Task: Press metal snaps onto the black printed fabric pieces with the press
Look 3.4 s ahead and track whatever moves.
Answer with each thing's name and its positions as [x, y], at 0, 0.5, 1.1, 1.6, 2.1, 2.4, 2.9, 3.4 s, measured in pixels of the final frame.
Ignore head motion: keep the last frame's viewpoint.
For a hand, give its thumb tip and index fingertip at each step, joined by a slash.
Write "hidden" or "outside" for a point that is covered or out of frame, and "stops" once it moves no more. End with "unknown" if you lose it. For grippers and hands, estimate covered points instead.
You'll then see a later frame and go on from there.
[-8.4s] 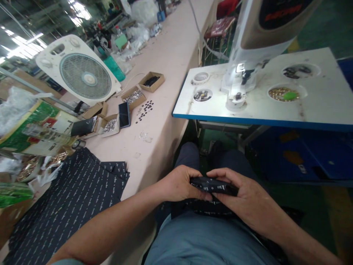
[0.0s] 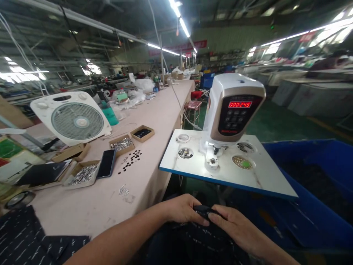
black printed fabric piece: [199, 236] [205, 210] [211, 198] [214, 187] stops
left hand: [212, 228]/[200, 222] [214, 198]/[208, 197] [222, 175]/[217, 178] [217, 163]/[215, 164] [214, 159]/[214, 160] [213, 160]/[212, 161] [211, 159]/[206, 160] [209, 160]/[206, 160]
right hand: [207, 212]/[214, 226] [212, 189]/[217, 200] [217, 171]/[211, 177] [216, 159]/[216, 166] [216, 155]/[219, 162] [216, 155]/[217, 160] stops

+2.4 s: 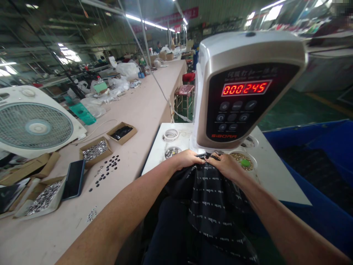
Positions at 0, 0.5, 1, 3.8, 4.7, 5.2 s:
left hand: [204, 163]/[203, 164] [201, 162]/[196, 163] [199, 163]/[196, 162] outside outside outside
right hand: [207, 157]/[209, 163] [208, 158]/[207, 160] [210, 157]/[208, 158] outside/[135, 258] [172, 257]/[178, 219] outside

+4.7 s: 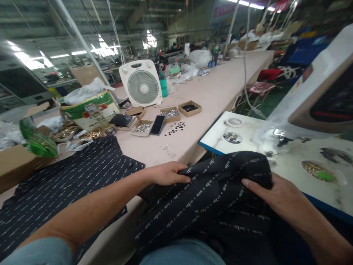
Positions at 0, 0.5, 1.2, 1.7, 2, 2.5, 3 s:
black printed fabric piece: [212, 199] [205, 208] [216, 204] [217, 209] [216, 203] [226, 183] [222, 199]
left hand: [192, 183]/[190, 185] [211, 180]/[203, 172] [208, 178]/[212, 180] [220, 181]/[226, 179] [215, 195]/[211, 189] unknown
right hand: [243, 178]/[243, 171] [211, 173]/[213, 179] [225, 187]/[223, 179] [228, 189]/[223, 184] [230, 189]/[220, 176] [227, 198]/[218, 181] [189, 161]/[187, 161]

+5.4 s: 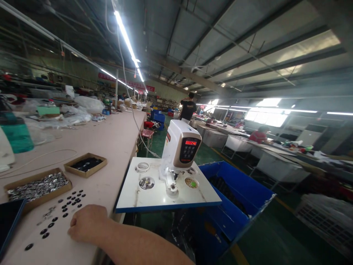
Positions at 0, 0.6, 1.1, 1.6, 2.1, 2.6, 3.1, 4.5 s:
right hand: [67, 234]/[73, 232] [74, 236]/[78, 231] [73, 234]/[75, 234] outside outside outside outside outside

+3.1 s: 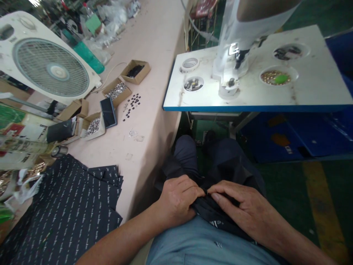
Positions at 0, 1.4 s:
black printed fabric piece: [212, 212] [212, 193]
left hand: [195, 197]/[204, 196] [211, 207]/[205, 202]
right hand: [214, 193]/[205, 196] [217, 198]/[220, 206]

